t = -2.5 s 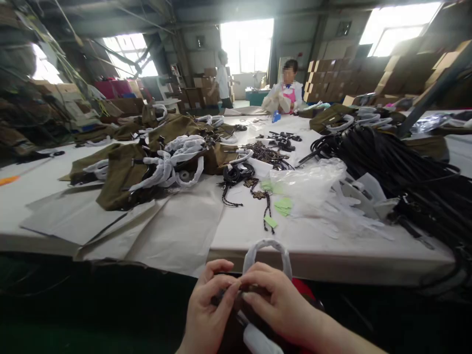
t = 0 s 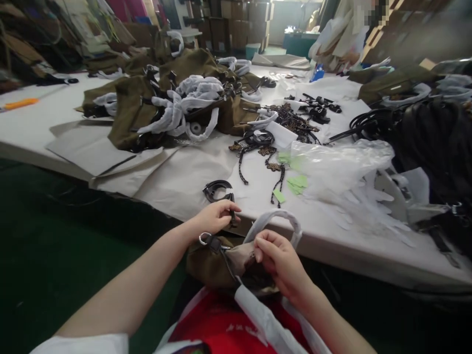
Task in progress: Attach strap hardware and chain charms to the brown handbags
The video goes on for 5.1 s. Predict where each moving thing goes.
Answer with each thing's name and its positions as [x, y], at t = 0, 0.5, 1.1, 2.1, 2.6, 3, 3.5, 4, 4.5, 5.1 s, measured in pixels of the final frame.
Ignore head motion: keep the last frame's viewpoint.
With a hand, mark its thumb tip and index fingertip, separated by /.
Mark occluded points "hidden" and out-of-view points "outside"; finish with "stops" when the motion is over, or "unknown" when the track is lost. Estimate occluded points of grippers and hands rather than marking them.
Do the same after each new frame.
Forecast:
olive-brown handbag with wrapped handles: [227, 265] [226, 273] [226, 276] [221, 277] [212, 279] [214, 280] [219, 288] [219, 290] stops
coiled black strap: [219, 192] [216, 198] [215, 198] [211, 199] [205, 200] stops
left hand: [235, 220]/[242, 213] [238, 237]/[237, 229] [229, 244]/[234, 227] [222, 239]/[228, 235] [222, 221]/[220, 217] [228, 242]/[227, 241] [236, 251]/[235, 256] [235, 255]/[232, 260] [237, 255]/[234, 262] [235, 248]/[234, 256]
right hand: [255, 236]/[257, 246] [234, 243]/[240, 248] [228, 247]/[232, 252] [226, 243]/[231, 247] [230, 247]/[239, 253] [233, 252]/[238, 241] [234, 257]/[240, 252] [236, 259]/[242, 257] [238, 260]/[237, 261] [242, 251]/[240, 256]

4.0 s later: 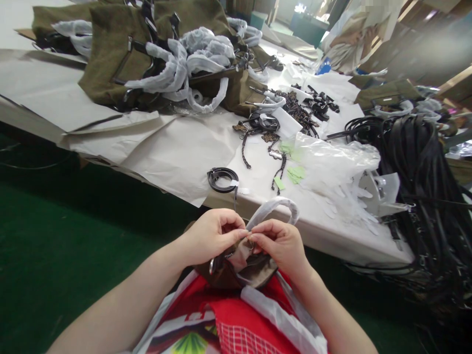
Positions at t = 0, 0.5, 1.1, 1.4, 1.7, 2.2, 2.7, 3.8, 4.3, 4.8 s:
olive-brown handbag with wrapped handles: [232, 264] [232, 267] [235, 266] [233, 266] [234, 266] [235, 268] [235, 254] [238, 250] [238, 238] [247, 232]
left hand: [248, 233]/[244, 238] [250, 234]/[245, 240] [248, 227]/[245, 234] [250, 225]/[247, 232] [250, 223]/[248, 230] [252, 220]/[248, 229] [236, 194]/[235, 202] unknown
right hand: [248, 236]/[252, 236] [250, 238]/[248, 239] [253, 230]/[251, 235] [253, 226]/[249, 232] [253, 224]/[249, 229] [255, 222]/[250, 227] [271, 224]/[267, 224] [251, 277]/[246, 272] [247, 271]/[243, 261] [272, 224]/[272, 226]

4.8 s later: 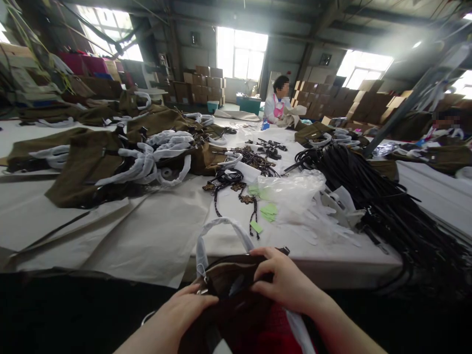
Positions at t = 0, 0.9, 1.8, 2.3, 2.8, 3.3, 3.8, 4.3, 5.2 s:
olive-brown handbag with wrapped handles: [232, 300] [227, 297] [216, 303] [216, 303] [216, 303] [216, 303] [221, 310] [229, 313] [231, 309]
leopard charm with braided cord: [249, 202] [268, 209] [251, 328] [252, 312] [260, 321] [276, 329] [279, 319] [269, 305] [270, 294]
left hand: [211, 343]/[223, 306] [203, 291]/[201, 263] [251, 311]/[251, 309] [241, 312]/[245, 290] [253, 313]/[258, 309] [272, 328]/[275, 340] [253, 268]/[248, 264] [257, 246]/[254, 247] [247, 256]/[241, 259]
right hand: [254, 280]/[254, 282] [273, 231]/[265, 227] [272, 303]/[267, 308] [264, 315]/[259, 308] [265, 313]/[265, 324] [285, 331]/[282, 344] [269, 292]/[271, 303] [261, 281]/[262, 289] [267, 271]/[267, 276]

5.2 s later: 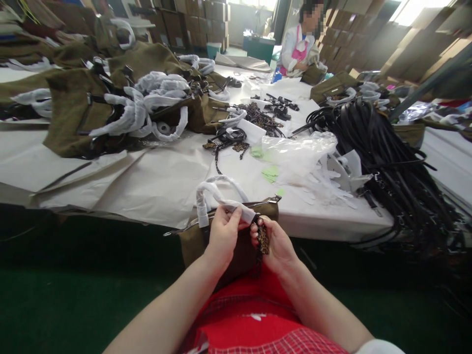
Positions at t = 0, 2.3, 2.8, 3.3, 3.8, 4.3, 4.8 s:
olive-brown handbag with wrapped handles: [227, 246] [222, 155] stops
leopard charm with braided cord: [263, 239] [261, 149] stops
olive-brown handbag with wrapped handles: [80, 113] [20, 112] [18, 187] outside [212, 287] [229, 278] [226, 280]
left hand: [243, 207]/[238, 209] [85, 113]/[86, 122] unknown

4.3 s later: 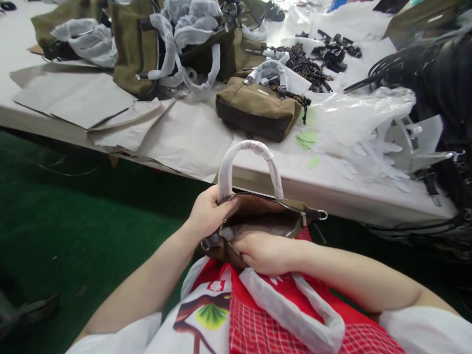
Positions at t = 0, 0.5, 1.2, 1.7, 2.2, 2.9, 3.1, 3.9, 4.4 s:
left hand: [239, 200]/[235, 199] [244, 198]/[240, 195] [231, 199]/[235, 195] [228, 191]/[233, 190] stops
right hand: [239, 252]/[240, 262] [232, 225]/[232, 234] [238, 222]/[236, 222] [299, 173]/[293, 181] [312, 167]/[313, 158] [313, 165]/[314, 161] [316, 164]/[314, 163] [313, 166]/[314, 155] [312, 164]/[311, 155]

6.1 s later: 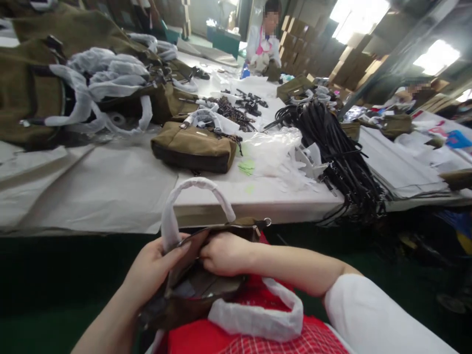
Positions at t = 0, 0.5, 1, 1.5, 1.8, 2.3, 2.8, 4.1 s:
olive-brown handbag with wrapped handles: [199, 278] [206, 266] [195, 242] [221, 251] [228, 245] [228, 242] [222, 249] [217, 256]
left hand: [197, 242]/[196, 239] [184, 265]/[189, 238] [205, 251]/[207, 248] [226, 221]/[223, 222] [234, 219]/[229, 220] [233, 216]/[229, 220] [233, 220]/[231, 222] [218, 220]/[227, 228]
right hand: [199, 265]/[204, 265] [186, 269]/[188, 283] [215, 244]/[222, 256] unknown

